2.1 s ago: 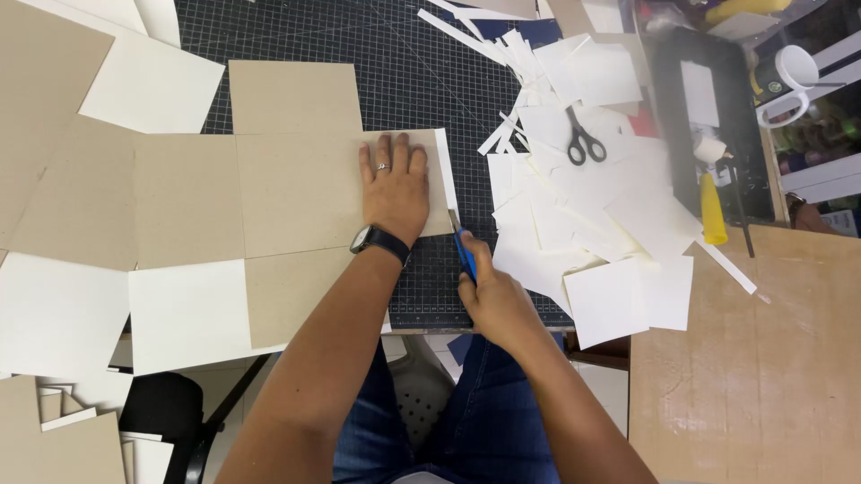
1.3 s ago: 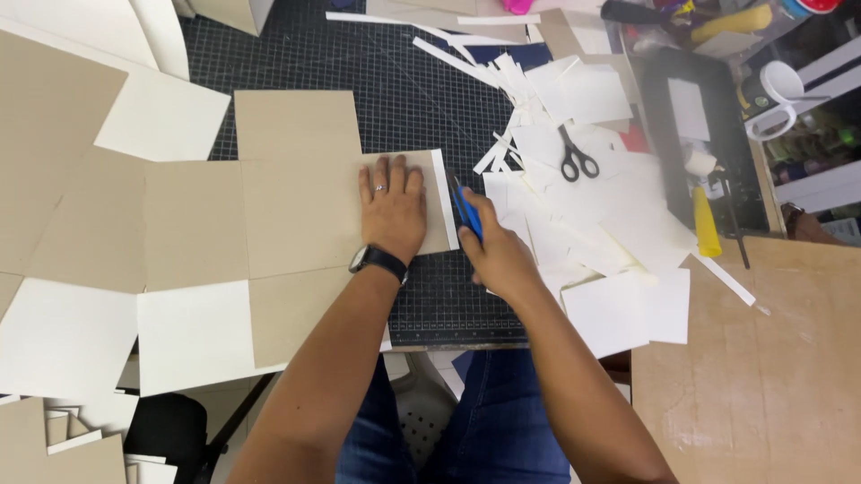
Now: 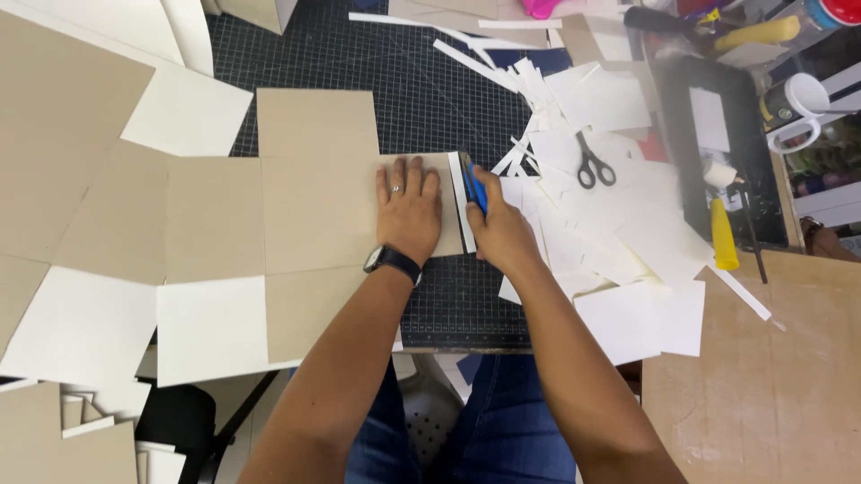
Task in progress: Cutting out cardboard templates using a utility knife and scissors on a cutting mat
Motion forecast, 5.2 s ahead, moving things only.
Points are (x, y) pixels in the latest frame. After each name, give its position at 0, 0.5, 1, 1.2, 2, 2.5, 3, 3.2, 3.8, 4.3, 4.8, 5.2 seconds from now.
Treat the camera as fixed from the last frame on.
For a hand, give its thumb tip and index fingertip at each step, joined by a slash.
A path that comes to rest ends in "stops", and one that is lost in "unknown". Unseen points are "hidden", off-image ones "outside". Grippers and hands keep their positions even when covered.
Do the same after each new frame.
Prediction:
blue utility knife: (474, 187) (464, 186) (458, 190) (478, 203) (521, 276) (445, 288) (409, 272) (407, 271) (405, 265) (421, 285) (442, 309) (447, 317)
cross-shaped cardboard template: (323, 214) (323, 214) (323, 214) (323, 214) (326, 213) (384, 176) (389, 165) stops
thin white paper strip: hidden hidden hidden hidden (358, 380) (474, 290) (453, 288) stops
white paper square offcut: (213, 329) (213, 329) (213, 329) (213, 329) (212, 329) (380, 296) stops
left hand: (438, 194)/(432, 176) (439, 193)/(432, 174) (439, 193)/(433, 174) (438, 193)/(432, 174) (338, 321)/(320, 294) (394, 255)/(395, 236) (367, 242)/(365, 225) stops
right hand: (469, 209)/(470, 178) (461, 208)/(460, 176) (458, 216)/(456, 185) (478, 225)/(474, 194) (512, 301)/(523, 260) (441, 314)/(448, 264) (416, 299)/(407, 254) (416, 299)/(408, 254) (420, 298)/(410, 258) (442, 330)/(429, 287) (462, 357)/(450, 312) (470, 365)/(455, 321)

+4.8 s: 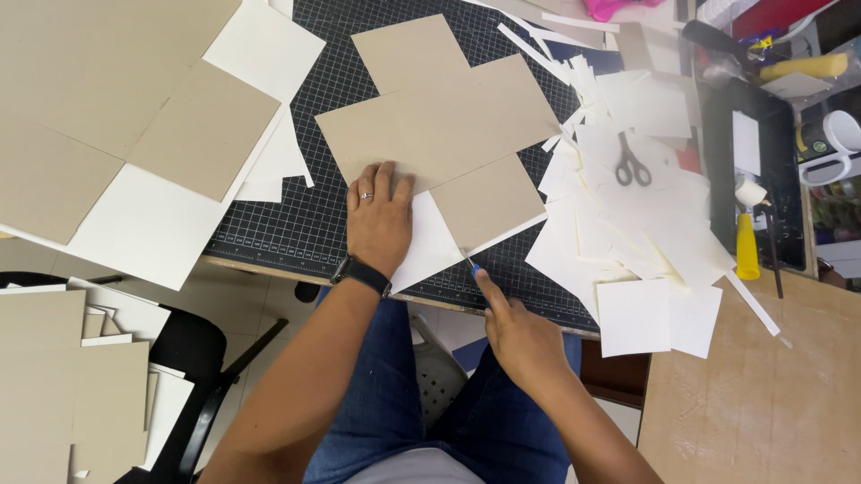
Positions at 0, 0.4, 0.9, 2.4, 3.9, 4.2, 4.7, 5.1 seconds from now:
blue utility knife: (476, 270) (480, 278) (495, 308) (566, 250) (495, 174) (490, 170) (495, 195) (499, 220)
cross-shaped cardboard template: (447, 126) (447, 126) (453, 128) (455, 149) (351, 200) stops
thin white paper strip: (507, 235) (507, 235) (515, 241) (529, 249) (485, 189) stops
white paper square offcut: (420, 243) (420, 243) (413, 242) hidden (613, 244) stops
left hand: (408, 198)/(409, 181) (407, 199)/(410, 181) (427, 326)/(441, 243) (391, 142)/(358, 124) (465, 184)/(464, 165) (470, 189)/(463, 164) stops
right hand: (490, 317)/(483, 275) (496, 325)/(486, 284) (492, 333)/(495, 289) (536, 249)/(556, 245) (493, 197)/(495, 158) (488, 195)/(487, 159) (495, 221)/(494, 186) (499, 253)/(498, 217)

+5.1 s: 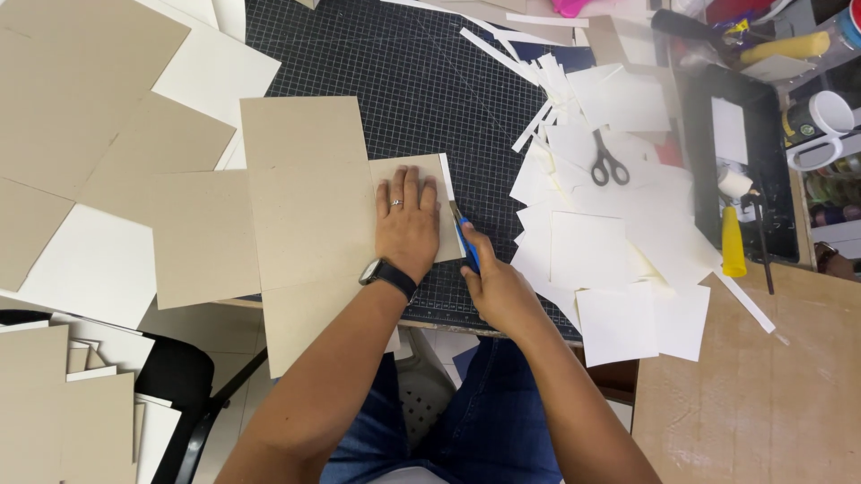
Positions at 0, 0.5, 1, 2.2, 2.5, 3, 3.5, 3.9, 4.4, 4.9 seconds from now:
blue utility knife: (465, 237) (470, 262) (476, 282) (516, 248) (506, 259) (445, 266) (439, 275) (435, 276) (450, 273) (527, 280)
cross-shaped cardboard template: (313, 223) (313, 223) (313, 223) (328, 219) (339, 214) (305, 205) outside (8, 434) stops
cardboard cross template on white sheet: (47, 118) (47, 118) (47, 118) (47, 118) (47, 118) (47, 118) (47, 118) (47, 118) (73, 113) (361, 151)
thin white paper strip: (452, 203) (452, 203) (452, 203) (478, 174) (535, 126) stops
left hand: (438, 206)/(429, 182) (436, 207)/(430, 182) (436, 206)/(430, 183) (194, 292)/(160, 274) (192, 278)/(146, 266) (75, 299)/(95, 290) outside (67, 372)/(1, 333) (176, 242)/(188, 245) (497, 234)/(482, 240)
right hand: (468, 271)/(466, 234) (471, 298)/(470, 257) (476, 320)/(475, 277) (507, 272)/(514, 232) (494, 274)/(519, 237) (436, 279)/(461, 235) (430, 289)/(452, 244) (425, 291)/(449, 242) (443, 292)/(466, 243) (518, 293)/(546, 253)

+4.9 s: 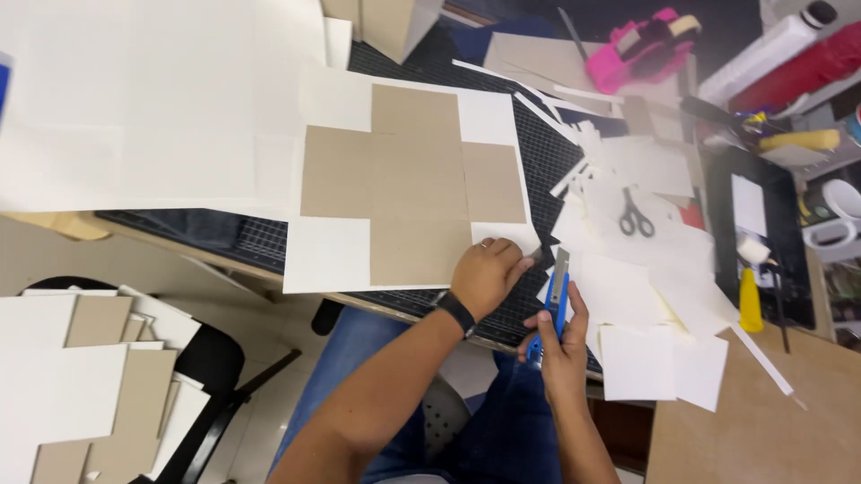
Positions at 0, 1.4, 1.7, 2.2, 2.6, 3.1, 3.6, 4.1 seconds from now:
blue utility knife: (553, 304) (482, 251) (484, 258) (488, 296) (491, 312) (496, 308) (494, 322) (501, 298)
left hand: (529, 260)/(514, 265) (461, 241)/(457, 220) stops
right hand: (544, 314)/(572, 283) (482, 275)/(485, 243) (484, 284)/(485, 253) (488, 328)/(488, 291) (491, 341)/(490, 304) (498, 335)/(495, 304) (498, 353)/(494, 316) (498, 327)/(500, 291)

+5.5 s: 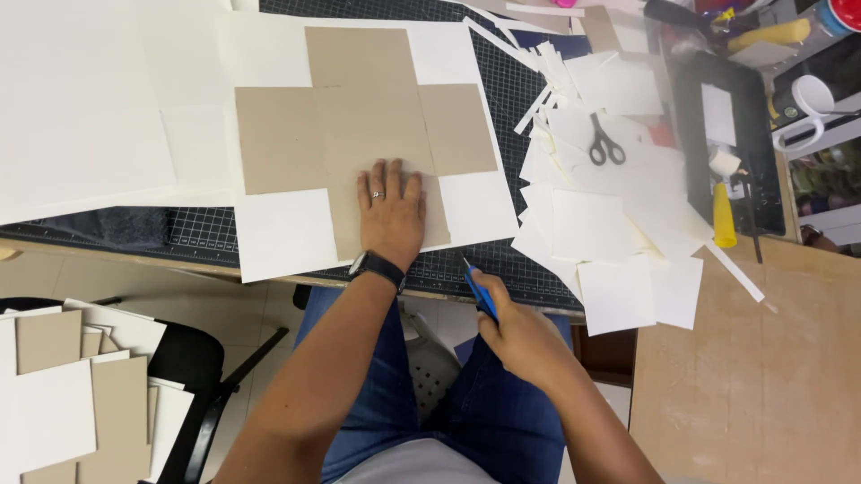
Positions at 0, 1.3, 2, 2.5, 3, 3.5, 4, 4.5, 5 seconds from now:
blue utility knife: (480, 292) (455, 233) (467, 278) (475, 288) (498, 257) (486, 166) (432, 224) stops
cardboard cross template on white sheet: (371, 133) (371, 133) (371, 133) (371, 133) (373, 133) (385, 122) (401, 116) stops
left hand: (422, 197)/(416, 179) (421, 198)/(414, 179) (422, 195)/(415, 177) (420, 194)/(415, 176) (370, 237)/(360, 217) (426, 220)/(420, 206) (388, 187)/(383, 166) stops
right hand: (486, 318)/(475, 282) (455, 260)/(454, 224) (474, 310)/(467, 273) (479, 320)/(474, 282) (488, 279)/(505, 236) (479, 171)/(498, 138) (432, 246)/(428, 211) (429, 242)/(421, 209) (444, 247)/(432, 217)

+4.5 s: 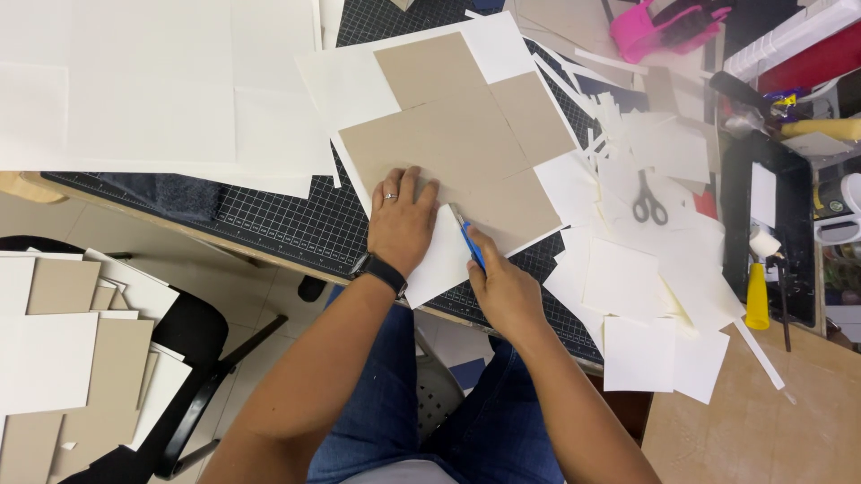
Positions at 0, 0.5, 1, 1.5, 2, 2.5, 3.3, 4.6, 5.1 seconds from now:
blue utility knife: (471, 242) (473, 245) (490, 275) (509, 306) (542, 285) (564, 224) (572, 196) (510, 246) (514, 248)
cardboard cross template on white sheet: (464, 137) (464, 137) (464, 137) (464, 137) (461, 136) (457, 159) (457, 171) (442, 158) (442, 158)
left hand: (435, 206)/(435, 187) (436, 204)/(434, 184) (435, 202)/(432, 183) (436, 201)/(433, 183) (403, 155)/(386, 132) (395, 197)/(370, 169) (431, 320)/(414, 278) (487, 249)/(485, 228) (485, 249)/(483, 228)
right hand: (473, 266)/(471, 232) (486, 274)/(478, 241) (501, 306)/(492, 270) (518, 335)/(508, 297) (540, 285)/(554, 258) (563, 229)/(587, 214) (570, 192)/(592, 172) (511, 272)/(514, 241) (512, 273)/(515, 245)

